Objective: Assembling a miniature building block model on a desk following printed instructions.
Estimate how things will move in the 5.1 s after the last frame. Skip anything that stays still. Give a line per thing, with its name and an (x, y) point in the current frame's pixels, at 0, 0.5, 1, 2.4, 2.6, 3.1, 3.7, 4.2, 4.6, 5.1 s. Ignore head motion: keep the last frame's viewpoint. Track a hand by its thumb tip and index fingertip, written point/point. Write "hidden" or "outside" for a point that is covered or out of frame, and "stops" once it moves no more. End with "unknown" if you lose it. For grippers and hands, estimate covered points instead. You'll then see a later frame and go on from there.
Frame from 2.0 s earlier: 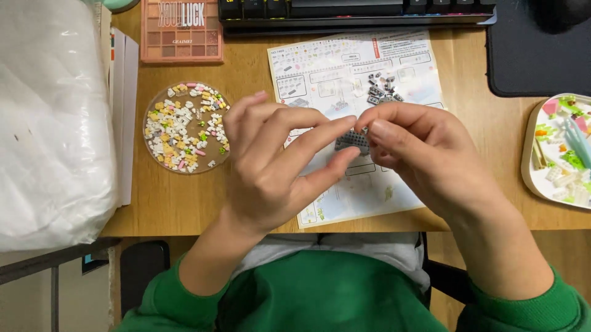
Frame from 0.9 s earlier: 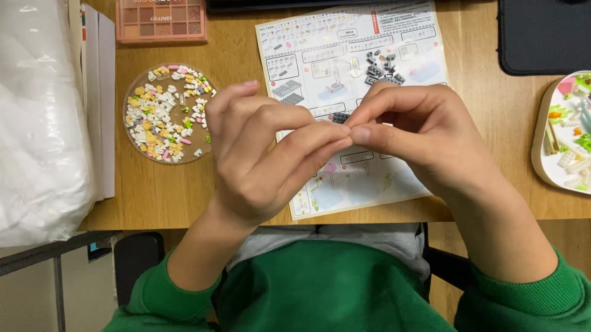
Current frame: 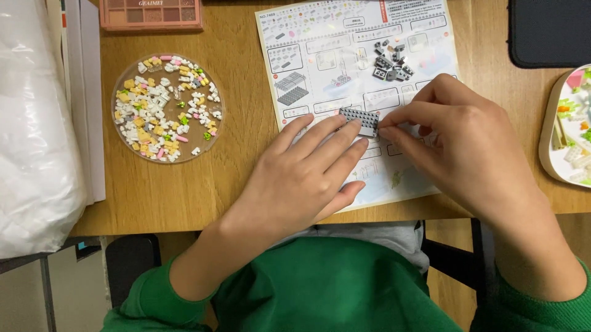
gray studded baseplate: (358, 122) (357, 123) (356, 124) (371, 120) stops
left hand: (363, 180)/(363, 144) (361, 181)/(361, 145) (359, 181)/(361, 145) (367, 178)/(367, 145) (366, 176)/(365, 145) (365, 177)/(362, 144) (363, 177)/(361, 146) (363, 175)/(366, 150) (356, 161)/(355, 148) (358, 160)/(373, 155)
right hand: (388, 129)/(385, 122) (381, 127)/(392, 134) (381, 128)/(392, 130) (406, 47)/(384, 25) (401, 38)/(378, 37) (390, 34)/(384, 28) (382, 33)/(379, 26) (385, 34)/(387, 35) (387, 30)/(392, 30) (369, 149)/(374, 134)

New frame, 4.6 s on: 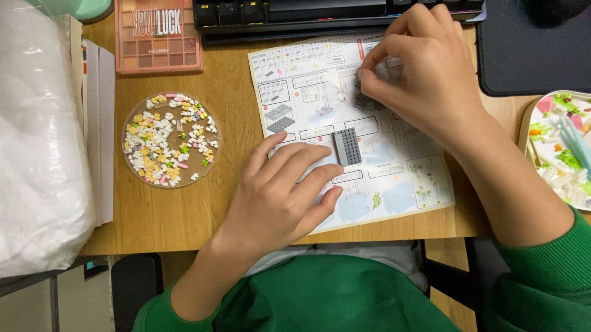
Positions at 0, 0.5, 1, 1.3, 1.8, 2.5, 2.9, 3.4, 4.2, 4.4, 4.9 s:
gray studded baseplate: (347, 147) (347, 147) (347, 147) (347, 147) (347, 147) (350, 168) stops
tiny light gray brick: hidden (338, 180) (350, 191) (347, 184) (356, 181) (364, 157) (361, 156) (360, 155) (366, 156) (366, 149) (357, 154)
left hand: (338, 183)/(336, 171) (329, 183)/(345, 177) (336, 194)/(351, 188) (333, 187)/(343, 185) (333, 184)/(339, 178) (337, 176)/(332, 188) stops
right hand: (365, 64)/(370, 65) (340, 173)/(344, 159) (351, 187)/(358, 172) (347, 180)/(353, 165) (353, 181)/(362, 169) (372, 162)/(372, 158) (367, 160)/(367, 155) (368, 161)/(369, 156) (375, 161)/(370, 152) (371, 152)/(373, 151) (363, 154)/(380, 158)

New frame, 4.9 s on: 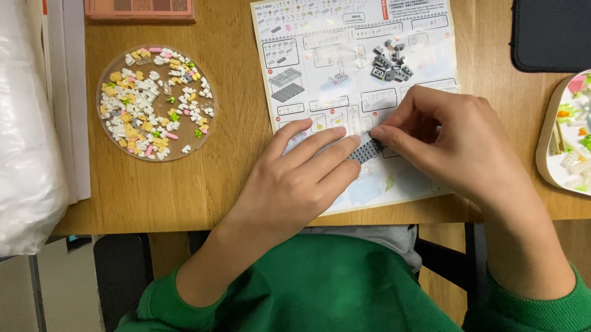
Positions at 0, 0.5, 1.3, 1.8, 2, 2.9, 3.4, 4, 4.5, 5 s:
gray studded baseplate: (366, 148) (364, 149) (371, 145) (373, 146) (368, 146) (362, 146) (354, 146) (363, 143) stops
left hand: (353, 157)/(343, 173) (357, 174)/(353, 172) (361, 170)/(345, 171) (362, 170)/(353, 164) (332, 154)/(355, 126) (342, 137)/(336, 140) (346, 159)/(334, 149) (348, 160)/(340, 145) (347, 161)/(341, 142) (350, 162)/(338, 150)
right hand: (378, 133)/(397, 139) (409, 143)/(400, 140) (375, 165)/(390, 152) (380, 167)/(397, 168) (380, 169)/(394, 154) (364, 164)/(357, 132) (373, 158)/(352, 134) (370, 163)/(355, 151) stops

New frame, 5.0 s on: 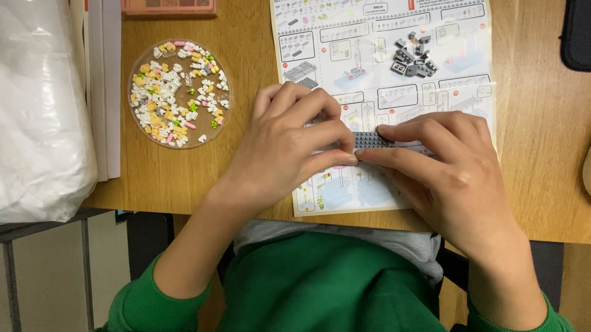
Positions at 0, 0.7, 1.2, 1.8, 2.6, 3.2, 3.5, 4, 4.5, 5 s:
left hand: (357, 162)/(345, 150) (356, 160)/(347, 141) (339, 139)/(336, 161) (342, 154)/(328, 174) (351, 161)/(343, 158) (339, 147)/(337, 165) (344, 151)/(339, 161) (340, 152)/(338, 160) (333, 144)/(333, 156) (351, 150)/(338, 154)

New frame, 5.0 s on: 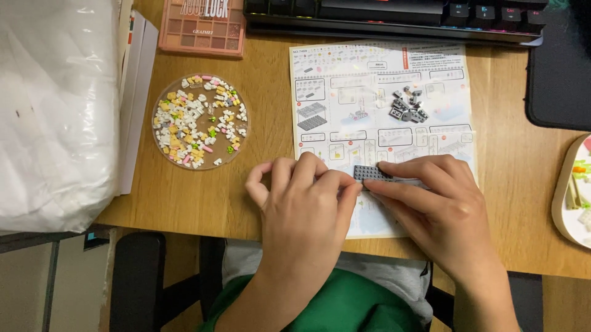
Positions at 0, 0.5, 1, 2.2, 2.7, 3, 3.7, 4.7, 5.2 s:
gray studded baseplate: (372, 175) (371, 176) (372, 150) (354, 153) stops
small dark gray brick: hidden hidden hidden hidden hidden (406, 108) (374, 150) (362, 169) (360, 170)
left hand: (360, 184)/(347, 187) (354, 183)/(342, 190) (352, 201)/(333, 177) (351, 197)/(351, 163) (349, 198)/(355, 166) (350, 197)/(357, 167) (346, 189)/(349, 170) (348, 190)/(349, 167) (349, 193)/(352, 168)
right hand: (381, 194)/(370, 182) (380, 192)/(367, 182) (381, 159)/(384, 152) (437, 113)/(437, 106) (399, 114)/(404, 110) (409, 107)/(411, 101) (394, 163)/(380, 156) (376, 171)/(369, 161) (386, 165)/(366, 162)

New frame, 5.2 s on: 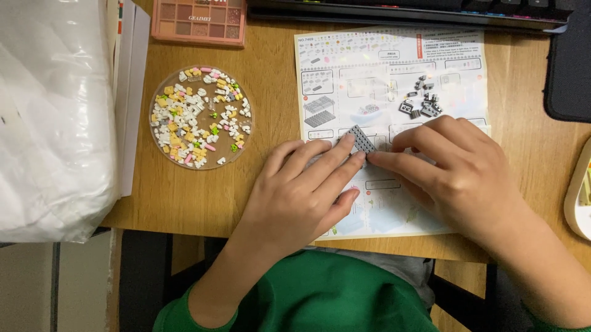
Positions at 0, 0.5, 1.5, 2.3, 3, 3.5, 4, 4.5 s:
gray studded baseplate: (360, 144) (357, 146) (358, 145) (360, 144) (375, 150) (385, 155) stops
small dark gray brick: (368, 158) (371, 157) (377, 153) (378, 146) (390, 137) hidden hidden hidden
left hand: (356, 182)/(360, 156) (354, 187)/(365, 163) (355, 184)/(369, 163) (353, 186)/(360, 159) (355, 192)/(361, 167) (359, 195)/(366, 165) (365, 207)/(376, 177) (364, 207)/(377, 183)
right hand: (394, 153)/(373, 149) (401, 180)/(377, 157) (396, 171)/(385, 151) (371, 164)/(388, 143) (393, 171)/(399, 134) (451, 83)/(445, 73) (432, 78)/(430, 69) (430, 78)/(439, 78)

